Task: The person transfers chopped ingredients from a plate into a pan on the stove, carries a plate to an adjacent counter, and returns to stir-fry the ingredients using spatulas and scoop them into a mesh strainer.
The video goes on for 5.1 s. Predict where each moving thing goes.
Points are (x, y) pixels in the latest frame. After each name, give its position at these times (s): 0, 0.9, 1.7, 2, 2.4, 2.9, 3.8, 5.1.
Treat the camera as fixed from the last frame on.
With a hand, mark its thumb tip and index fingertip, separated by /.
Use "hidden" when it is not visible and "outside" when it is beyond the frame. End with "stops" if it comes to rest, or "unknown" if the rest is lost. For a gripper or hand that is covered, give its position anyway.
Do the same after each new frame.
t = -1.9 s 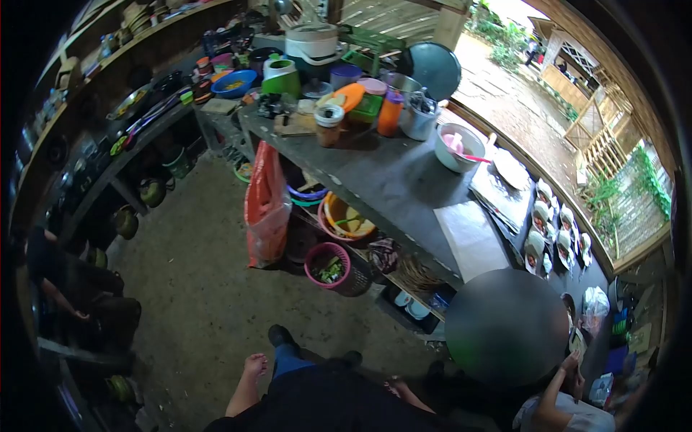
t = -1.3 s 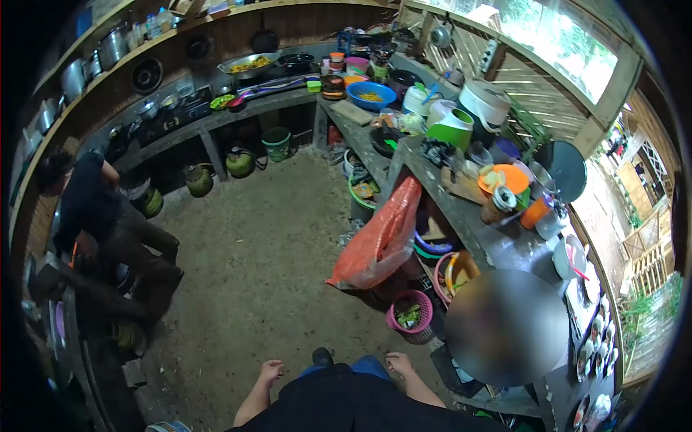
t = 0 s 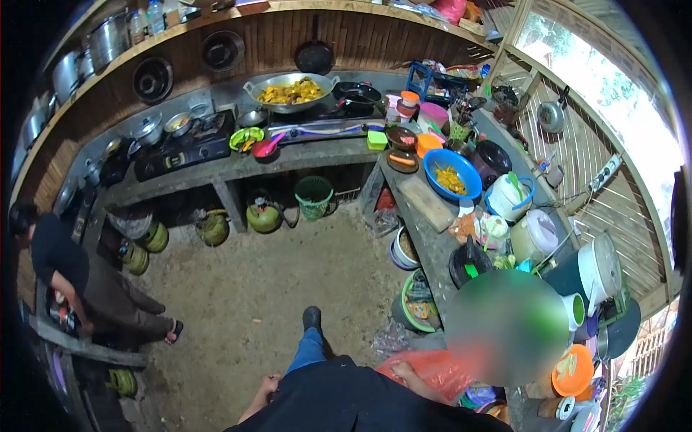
left hand: (280, 378)/(282, 377) (303, 194)/(303, 194) (335, 100)/(335, 111) (339, 104)/(338, 110) (338, 105)/(339, 109) (338, 105)/(340, 109) (340, 106)/(340, 112) (393, 135)/(391, 137)
right hand: (390, 367)/(388, 364) (381, 227)/(380, 226) (371, 125)/(371, 124) (367, 124)/(367, 124) (365, 124)/(366, 124) (367, 127)/(366, 127) (373, 128)/(374, 126) (412, 141)/(414, 141)

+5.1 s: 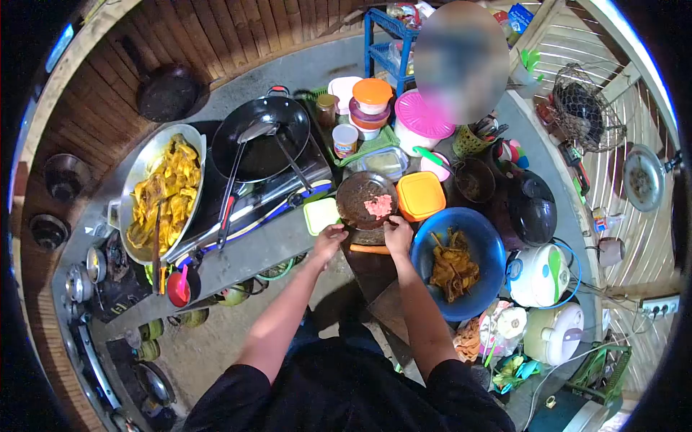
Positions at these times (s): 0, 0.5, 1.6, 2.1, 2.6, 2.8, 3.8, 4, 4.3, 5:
brown glass plate with chopped sausage: (367, 201) (367, 200) (319, 249) (255, 256) (234, 230) (231, 217) (221, 181) (215, 175) (193, 169) (183, 168)
handful of chopped sausage pieces: hidden hidden hidden hidden hidden (246, 224) (238, 165) (236, 151) (250, 131) (259, 149)
left hand: (346, 233)/(343, 227) (352, 221)/(348, 218) (292, 275)/(289, 262) (225, 292)/(223, 271) (203, 268)/(203, 248) (200, 255)/(200, 236) (193, 211)/(193, 198) (188, 206)/(187, 194) (171, 199)/(170, 191) (164, 198)/(164, 190)
right hand: (386, 223)/(391, 218) (385, 220)/(390, 217) (349, 272)/(356, 263) (273, 284)/(254, 261) (251, 244)/(240, 237) (249, 229)/(239, 223) (236, 166)/(233, 161) (231, 154)/(230, 150) (243, 133)/(244, 130) (255, 136)/(256, 137)

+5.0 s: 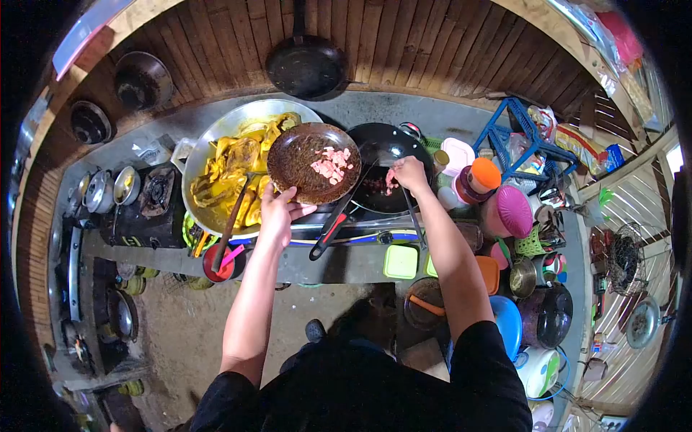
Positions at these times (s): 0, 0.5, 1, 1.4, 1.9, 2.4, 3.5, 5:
brown glass plate with chopped sausage: (314, 163) (324, 168) (345, 172) (350, 173) (336, 166) (323, 162) (420, 345) (485, 276)
left hand: (293, 189)/(288, 177) (302, 191)/(298, 180) (316, 191)/(313, 179) (324, 192)/(317, 177) (314, 190)/(309, 176) (303, 187)/(297, 174) (388, 272)/(392, 255) (417, 279)/(415, 259)
right hand: (395, 171)/(393, 171) (397, 168)/(396, 164) (381, 158)/(378, 150) (376, 169)/(367, 166) (388, 156)/(385, 151) (398, 159)/(395, 158) (454, 290)/(463, 267) (452, 284)/(457, 277)

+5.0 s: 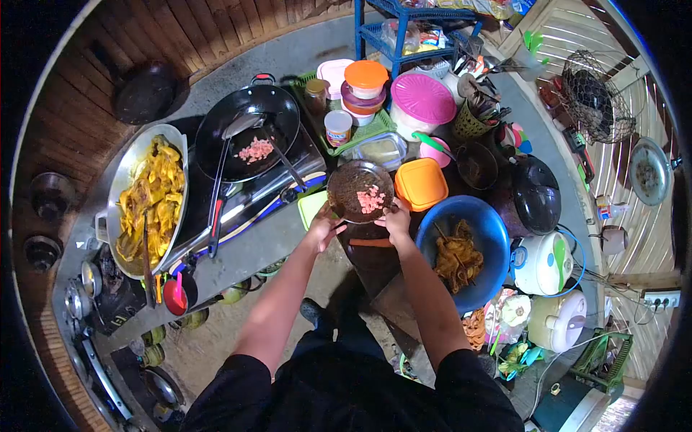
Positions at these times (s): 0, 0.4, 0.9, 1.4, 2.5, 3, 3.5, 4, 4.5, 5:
brown glass plate with chopped sausage: (360, 191) (358, 188) (353, 175) stops
empty brown glass plate: (370, 240) (370, 240) (370, 240) (369, 240) (357, 256) (344, 254) (371, 204) (378, 196) stops
orange wrapped sausage: (370, 243) (370, 243) (370, 243) (366, 243) (364, 244) (375, 214) (420, 175) stops
left hand: (336, 222)/(328, 201) (335, 219)/(325, 200) (343, 245)/(341, 235) (350, 254)/(340, 237) (333, 267)/(334, 261) (316, 265)/(316, 259) (346, 219)/(346, 216) (354, 209)/(352, 207) (351, 210)/(345, 205) (350, 214)/(350, 209)
right hand: (384, 209)/(388, 198) (383, 207)/(384, 200) (381, 233)/(380, 225) (383, 245)/(381, 239) (373, 256)/(376, 253) (379, 233)/(385, 224) (418, 186)/(423, 186) (419, 189)/(426, 191) (418, 189)/(427, 183) (420, 182)/(420, 182)

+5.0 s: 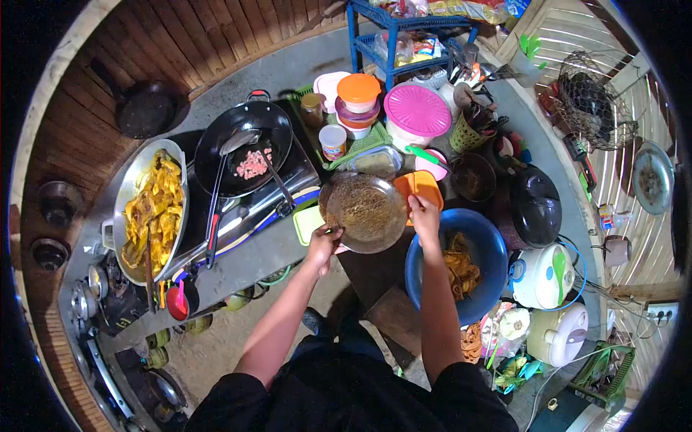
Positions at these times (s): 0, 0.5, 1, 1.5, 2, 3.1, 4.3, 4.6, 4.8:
empty brown glass plate: (365, 214) (363, 261) (343, 358) (318, 415) outside outside outside outside outside
left hand: (339, 230)/(341, 225) (326, 275)/(331, 269) (302, 354)/(307, 355) (282, 420)/(285, 419) outside outside outside outside outside
right hand: (410, 197)/(412, 196) (406, 272)/(408, 262) (366, 392)/(379, 380) outside outside outside outside outside outside

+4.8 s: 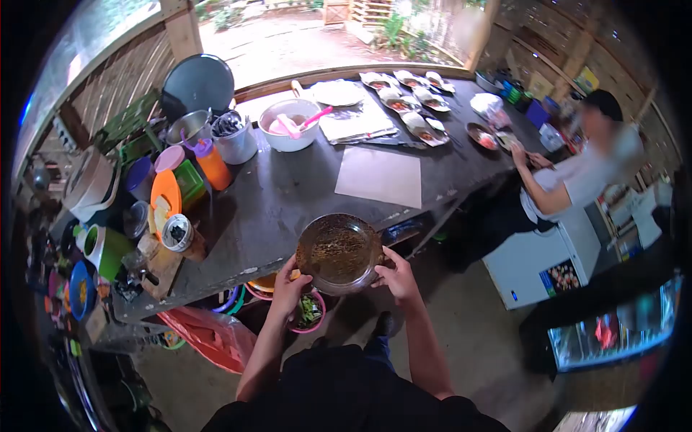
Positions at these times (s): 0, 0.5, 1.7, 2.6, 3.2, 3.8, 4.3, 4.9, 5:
empty brown glass plate: (338, 254) (356, 217) (306, 182) stops
left hand: (308, 279)/(303, 253) (342, 244)/(324, 225) (303, 201)/(278, 189) (400, 200)/(391, 183) (418, 193)/(406, 180) (380, 284)/(371, 285) (367, 349)/(364, 349) (374, 372)/(371, 372) (373, 373)/(369, 374)
right hand: (377, 268)/(377, 249) (395, 216)/(388, 198) (335, 178)/(330, 168) (407, 181)/(401, 169) (409, 171)/(402, 159) (402, 258)/(396, 257) (416, 285)/(413, 282) (380, 284)/(377, 282) (371, 284)/(367, 282)

